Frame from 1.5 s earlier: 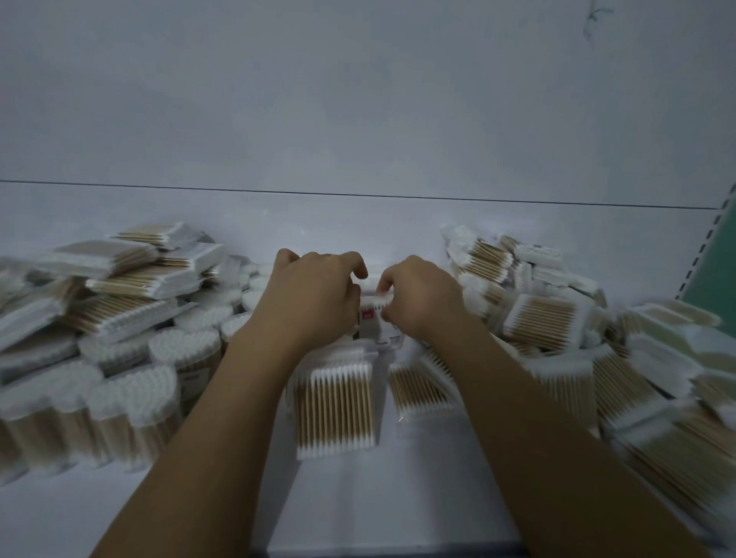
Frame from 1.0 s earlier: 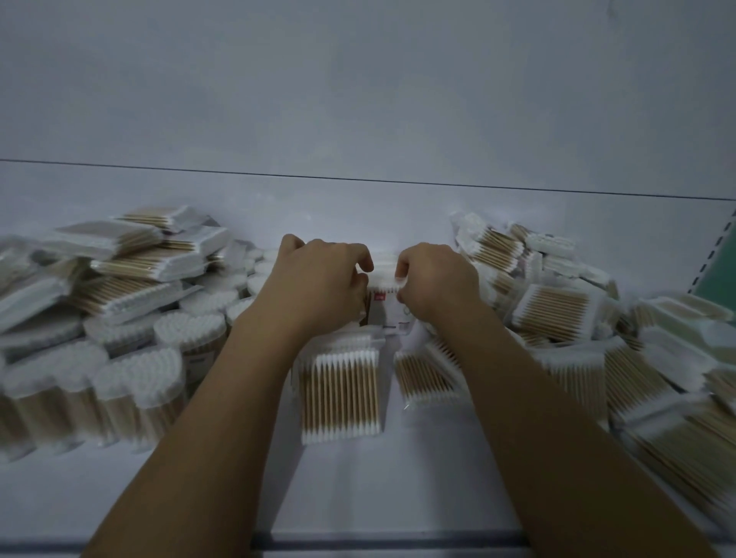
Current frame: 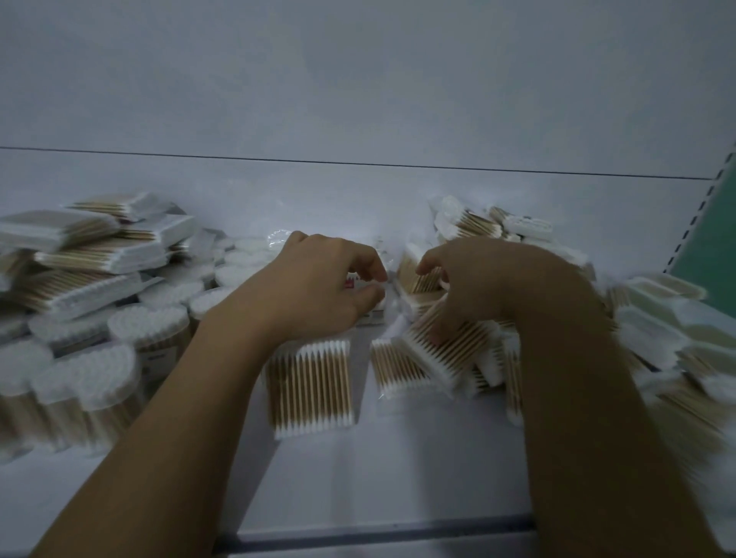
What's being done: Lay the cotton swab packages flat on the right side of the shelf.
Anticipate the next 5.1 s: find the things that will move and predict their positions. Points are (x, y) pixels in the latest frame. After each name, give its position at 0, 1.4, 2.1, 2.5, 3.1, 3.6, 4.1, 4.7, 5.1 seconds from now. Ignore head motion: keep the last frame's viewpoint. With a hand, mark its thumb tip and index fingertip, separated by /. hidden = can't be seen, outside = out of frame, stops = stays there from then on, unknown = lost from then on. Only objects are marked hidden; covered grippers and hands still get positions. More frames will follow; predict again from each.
cotton swab pack with pink logo: (449, 343) (372, 176) (378, 292) (375, 308) (370, 313) (370, 313) hidden hidden hidden
cotton swab pack with pink logo: (398, 366) (398, 366) (398, 366) (398, 366) (398, 366) (423, 263) (376, 317) stops
left hand: (385, 278)/(387, 275) (359, 199)/(340, 179) (334, 255)/(356, 218) (346, 266)/(367, 235) (395, 290)/(403, 269) (416, 268)/(404, 206) (354, 243)/(371, 234) (370, 261)/(379, 245) (393, 272)/(397, 253)
right hand: (425, 342)/(412, 268) (362, 205)/(385, 172) (378, 277)/(371, 263) (360, 279)/(362, 270) (409, 384)/(392, 315) (434, 235)/(424, 232) (377, 289)/(377, 286) (428, 251)/(426, 242) (442, 294)/(449, 248)

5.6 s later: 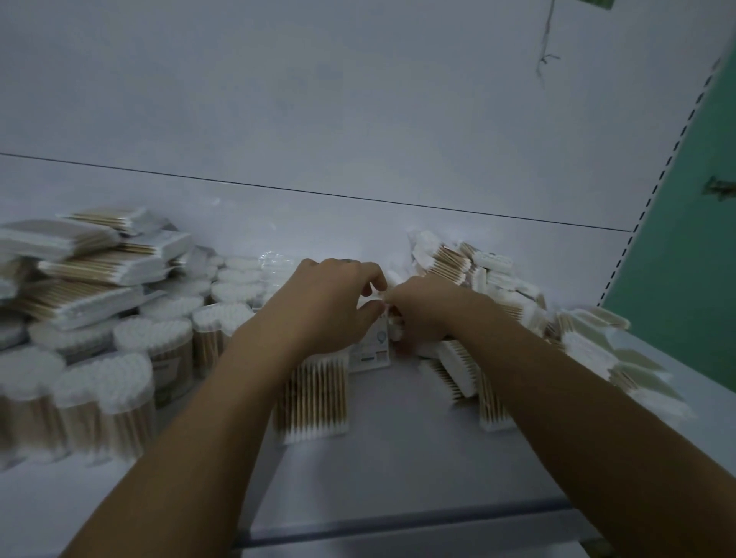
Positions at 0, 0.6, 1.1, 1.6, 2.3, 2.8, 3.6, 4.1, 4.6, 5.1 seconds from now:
cotton swab pack with pink logo: (399, 327) (389, 229) (377, 244) (380, 337) (373, 354) stops
clear cotton swab container: hidden hidden hidden hidden hidden hidden (430, 261) (319, 223) (222, 313) (213, 365)
left hand: (385, 297)/(386, 280) (383, 257)/(356, 214) (371, 237)/(371, 201) (376, 294)/(373, 275) (375, 298)/(373, 282) (394, 301)/(391, 281) (408, 298)/(396, 245) (322, 249)/(302, 213) (182, 348)/(165, 290) (181, 405)/(178, 316)
right hand: (395, 336)/(394, 317) (417, 228)/(406, 217) (377, 236)/(412, 177) (375, 313)/(378, 301) (395, 295)/(394, 276) (430, 315)/(419, 274) (422, 266)/(432, 226) (327, 191)/(326, 184) (197, 294)/(200, 251) (185, 366)/(190, 313)

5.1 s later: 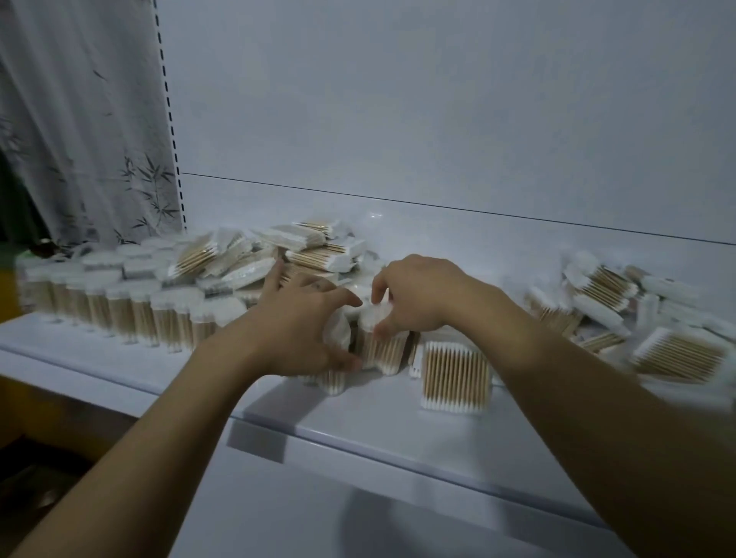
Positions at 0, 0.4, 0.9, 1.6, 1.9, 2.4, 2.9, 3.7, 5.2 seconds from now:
flat cotton swab pack: (673, 428) (673, 428) (673, 428) (704, 423) (672, 386) (546, 370) (547, 371) (656, 415) (656, 415)
cotton swab pack with pink logo: (615, 386) (615, 386) (615, 386) hidden hidden hidden hidden (630, 393) (548, 346)
left hand: (367, 358)/(366, 297) (407, 320)/(401, 273) (545, 339)/(538, 289) (677, 415)/(629, 371) (595, 368)/(577, 339) (495, 381)/(471, 341) (490, 387)/(466, 339) (592, 387)/(560, 337) (562, 364)/(524, 319)
right hand: (368, 333)/(371, 297) (411, 304)/(411, 250) (582, 341)/(571, 283) (674, 417)/(635, 358) (623, 364)/(612, 326) (519, 349)/(516, 326) (513, 378)/(520, 320) (664, 394)/(625, 339) (591, 336)/(596, 314)

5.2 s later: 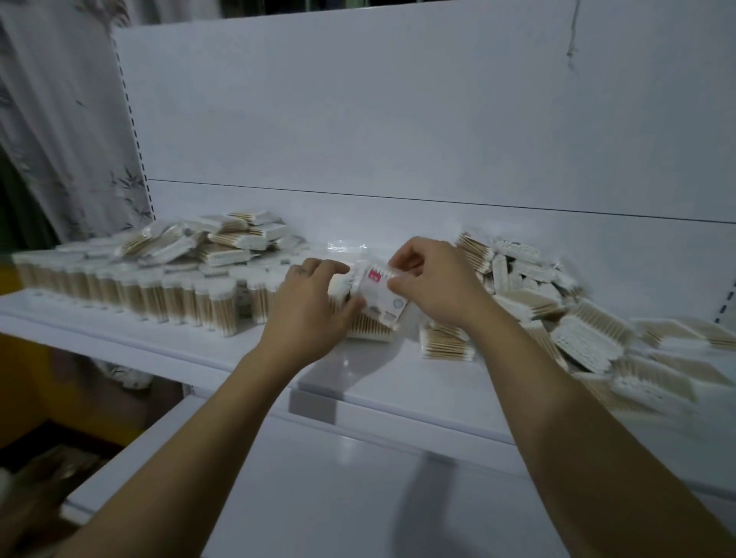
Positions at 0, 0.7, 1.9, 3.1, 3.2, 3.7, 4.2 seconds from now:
cotton swab pack with pink logo: (379, 293) (384, 312) (362, 325) stops
cotton swab pack with pink logo: hidden hidden (393, 216) (440, 268) (436, 270) (422, 271) (413, 270)
cotton swab pack with pink logo: hidden hidden hidden (455, 293) (455, 293) (453, 287) (435, 262)
left hand: (364, 299)/(347, 270) (399, 315)/(396, 278) (393, 201)/(394, 190) (435, 263)/(433, 249) (432, 262)/(428, 250) (428, 266)/(433, 253) (414, 250)/(425, 253)
right hand: (389, 279)/(391, 262) (447, 348)/(436, 298) (411, 265)/(412, 252) (445, 289)/(445, 262) (453, 286)/(447, 257) (457, 271)/(448, 266) (441, 251)/(445, 248)

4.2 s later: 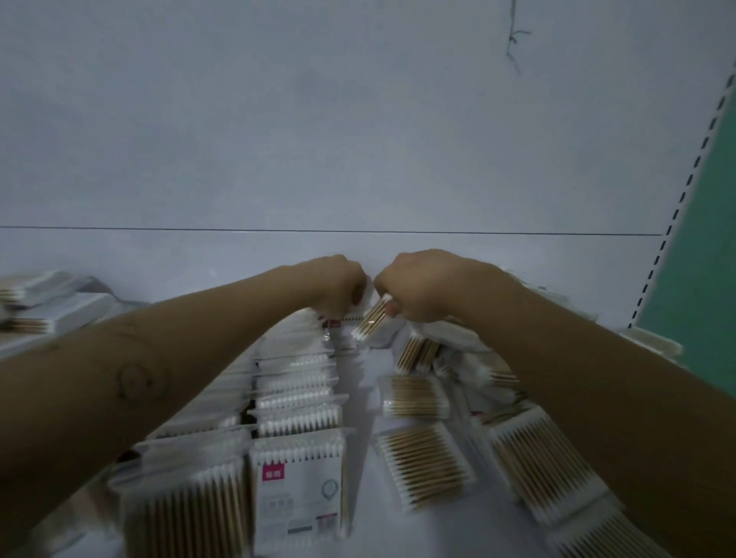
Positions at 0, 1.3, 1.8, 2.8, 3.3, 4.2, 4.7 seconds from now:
cotton swab pack with pink logo: (377, 322) (367, 333) (359, 340) (350, 345) (350, 345) hidden hidden
cotton swab pack with pink logo: (416, 351) (416, 351) (407, 356) (385, 287) (367, 296) (373, 335) (360, 356)
cotton swab pack with pink logo: hidden hidden hidden hidden (398, 336) (412, 320) (416, 317)
left hand: (339, 302)/(353, 300) (365, 322)/(358, 299) (358, 329)/(354, 296) (391, 306)/(401, 247) (383, 301)/(362, 268) (382, 333)/(364, 314) (372, 336)/(362, 311)
right hand: (383, 305)/(384, 296) (394, 297)/(383, 270) (412, 324)/(402, 317) (413, 265)/(387, 266) (396, 348)/(413, 309) (409, 298)/(432, 297) (406, 288)/(434, 294)

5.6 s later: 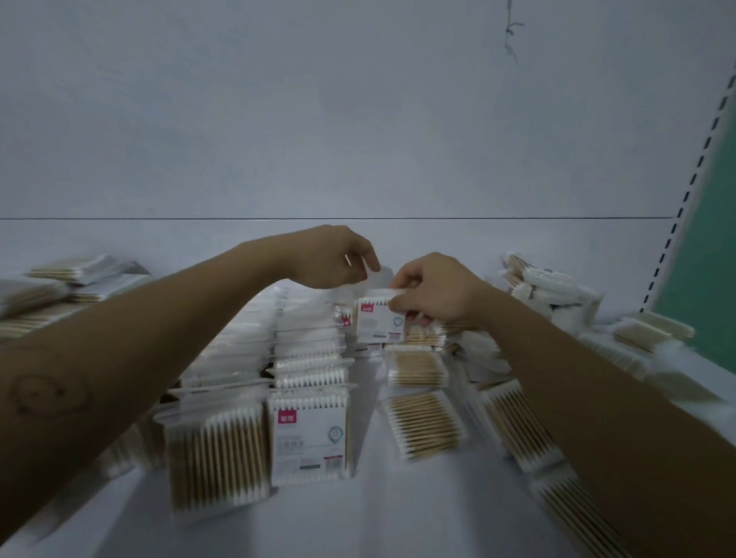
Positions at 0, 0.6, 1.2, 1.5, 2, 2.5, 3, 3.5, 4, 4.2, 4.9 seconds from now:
cotton swab pack with pink logo: (381, 318) (373, 336) (373, 346) (374, 350) (374, 350) (374, 350) hidden hidden hidden hidden hidden
cotton swab pack with pink logo: (415, 367) (415, 367) (420, 341) (425, 339) (416, 304) (445, 286) (377, 351) hidden hidden hidden hidden
cotton swab pack with pink logo: (423, 422) (423, 422) (423, 422) (423, 422) (423, 422) (423, 422) (423, 422) (408, 385) (445, 337) (434, 330) (431, 349)
left hand: (359, 270)/(377, 271) (375, 324)/(377, 302) (372, 331)/(371, 310) (371, 330)/(372, 306) (415, 297)/(388, 240) (438, 277)/(407, 245) (389, 335)/(385, 309) (398, 337)/(403, 290) (448, 325)/(424, 277) (433, 313)/(404, 293) (421, 356)/(415, 320)
right hand: (390, 303)/(390, 297) (388, 351)/(400, 306) (414, 315)/(425, 315) (432, 307)/(429, 302) (447, 281)/(431, 273) (459, 325)/(452, 270) (437, 372)/(419, 344) (410, 405)/(399, 379) (455, 330)/(445, 314) (447, 343)/(442, 304) (439, 343)/(447, 313)

